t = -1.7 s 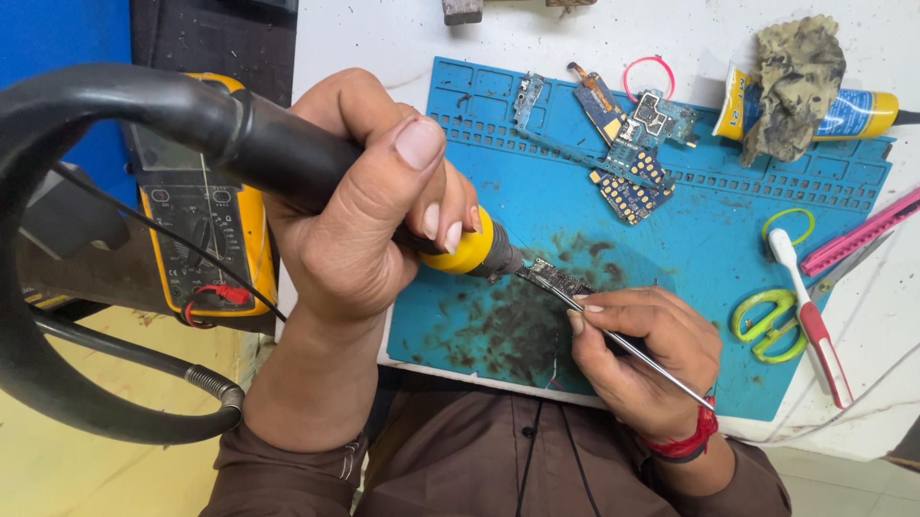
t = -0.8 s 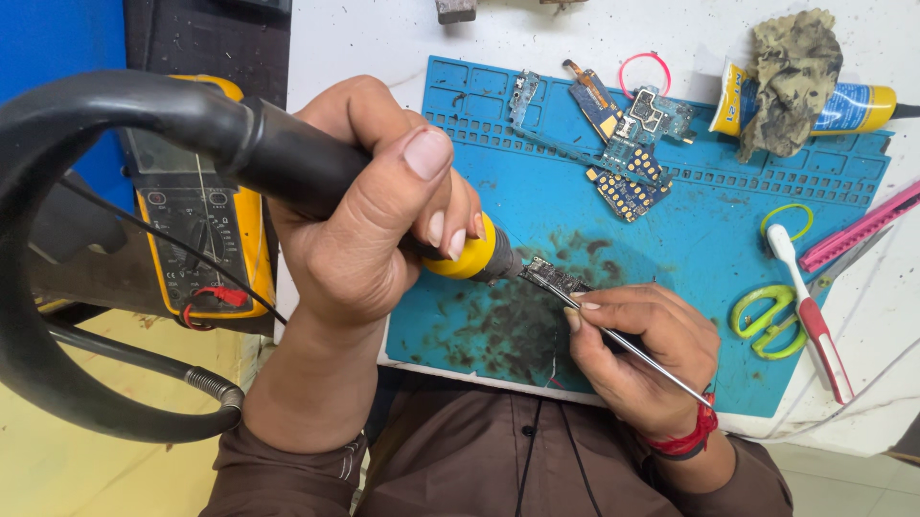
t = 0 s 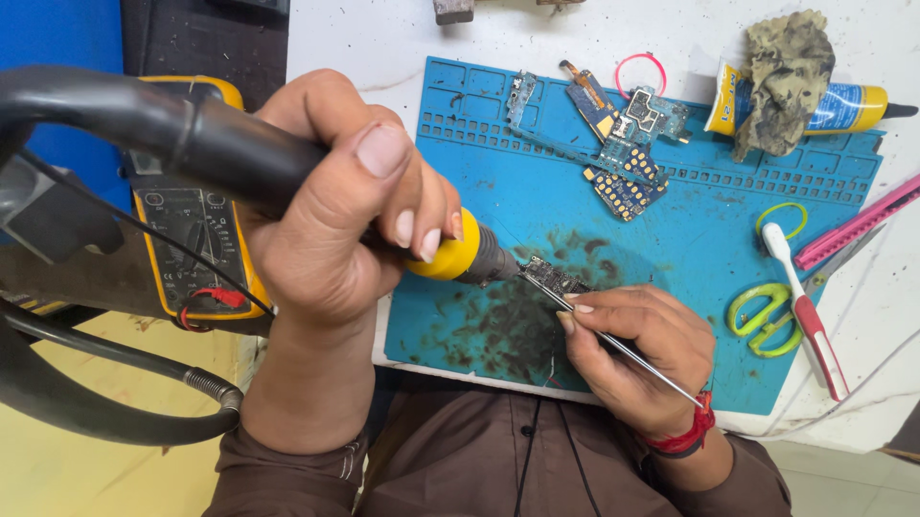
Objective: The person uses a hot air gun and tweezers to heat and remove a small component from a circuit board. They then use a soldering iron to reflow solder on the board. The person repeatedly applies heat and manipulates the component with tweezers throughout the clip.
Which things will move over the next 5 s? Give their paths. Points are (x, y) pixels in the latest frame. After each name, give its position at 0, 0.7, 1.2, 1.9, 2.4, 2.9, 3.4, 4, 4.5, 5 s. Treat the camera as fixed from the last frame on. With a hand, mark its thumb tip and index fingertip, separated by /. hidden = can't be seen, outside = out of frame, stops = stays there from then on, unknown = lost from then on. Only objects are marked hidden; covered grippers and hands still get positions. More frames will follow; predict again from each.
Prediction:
black and yellow hot air gun: (359, 198) (197, 400) outside outside outside outside outside outside stops
metal tweezers: (611, 340) (644, 328) (653, 330) (627, 325) (620, 326) (622, 325) (621, 326) (669, 348) (696, 401) (732, 352)
left hand: (373, 132)/(361, 195) outside/(113, 417) outside outside/(57, 250) outside/(57, 252) outside/(9, 228) outside/(42, 283) (548, 370)/(533, 354) (588, 350)/(552, 296) (551, 309)/(539, 280)
right hand: (568, 317)/(584, 311) (593, 296)/(614, 286) (605, 306)/(626, 289) (583, 304)/(599, 296) (581, 304)/(592, 297) (581, 301)/(596, 299) (580, 304)/(595, 300) (647, 319)/(654, 304) (684, 403)/(704, 354) (701, 341)/(724, 305)

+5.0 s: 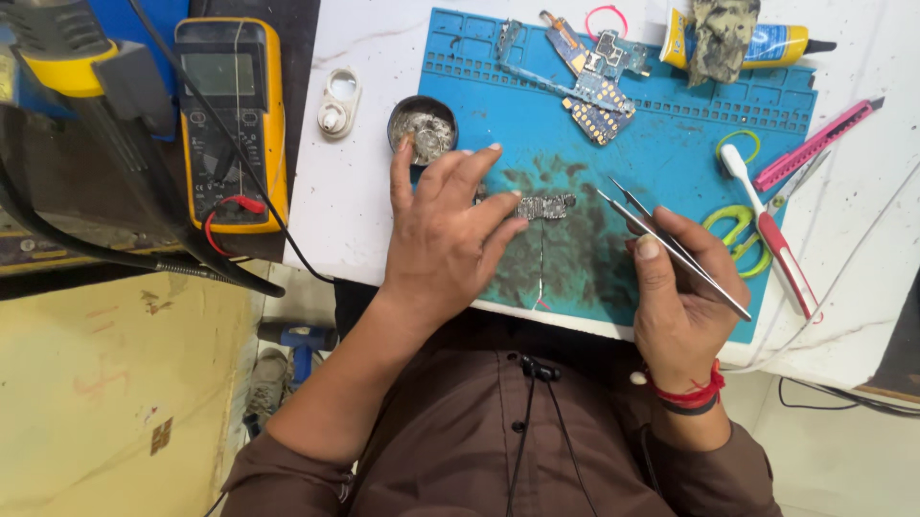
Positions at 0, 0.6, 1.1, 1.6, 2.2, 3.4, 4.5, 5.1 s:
metal tweezers: (677, 251) (667, 261) (654, 259) (669, 259) (639, 261) (116, 408) (438, 214) (448, 213)
narrow dark circuit board: (535, 208) (533, 204) (534, 204) (535, 204) (530, 209) (525, 231) stops
dark-handled soldering iron: hidden hidden hidden hidden hidden outside (612, 236) (606, 274)
left hand: (523, 225)/(513, 200) (527, 215)/(511, 199) (525, 216)/(510, 200) (523, 215)/(507, 202) (545, 245)/(501, 236) (214, 371)/(184, 336) (491, 209)/(477, 202) (498, 203)/(486, 196)
right hand: (650, 243)/(665, 215) (633, 242)/(645, 238) (621, 239)/(637, 230) (638, 235)/(649, 231) (616, 249)/(626, 218) outside (585, 270)/(637, 218) (579, 259)/(591, 238)

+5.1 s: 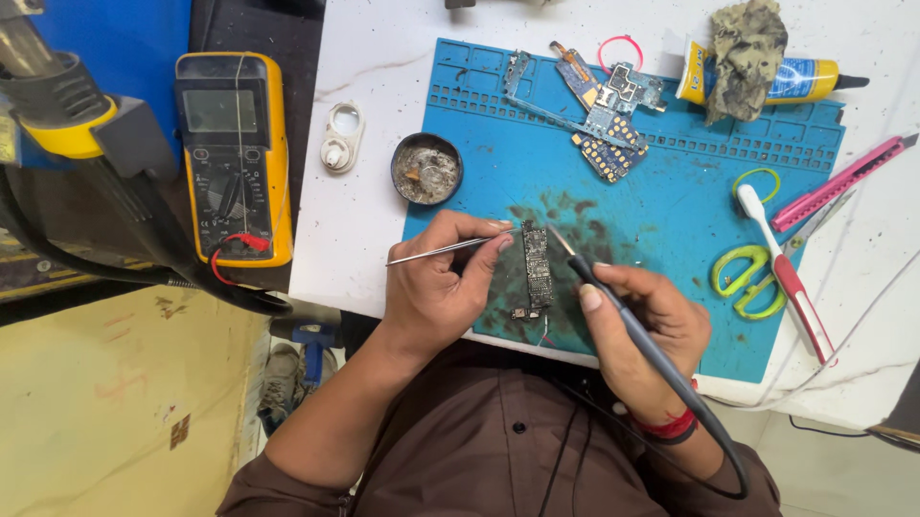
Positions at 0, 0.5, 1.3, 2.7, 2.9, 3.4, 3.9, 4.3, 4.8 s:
right hand: (590, 291)/(603, 270) (576, 287)/(591, 275) stops

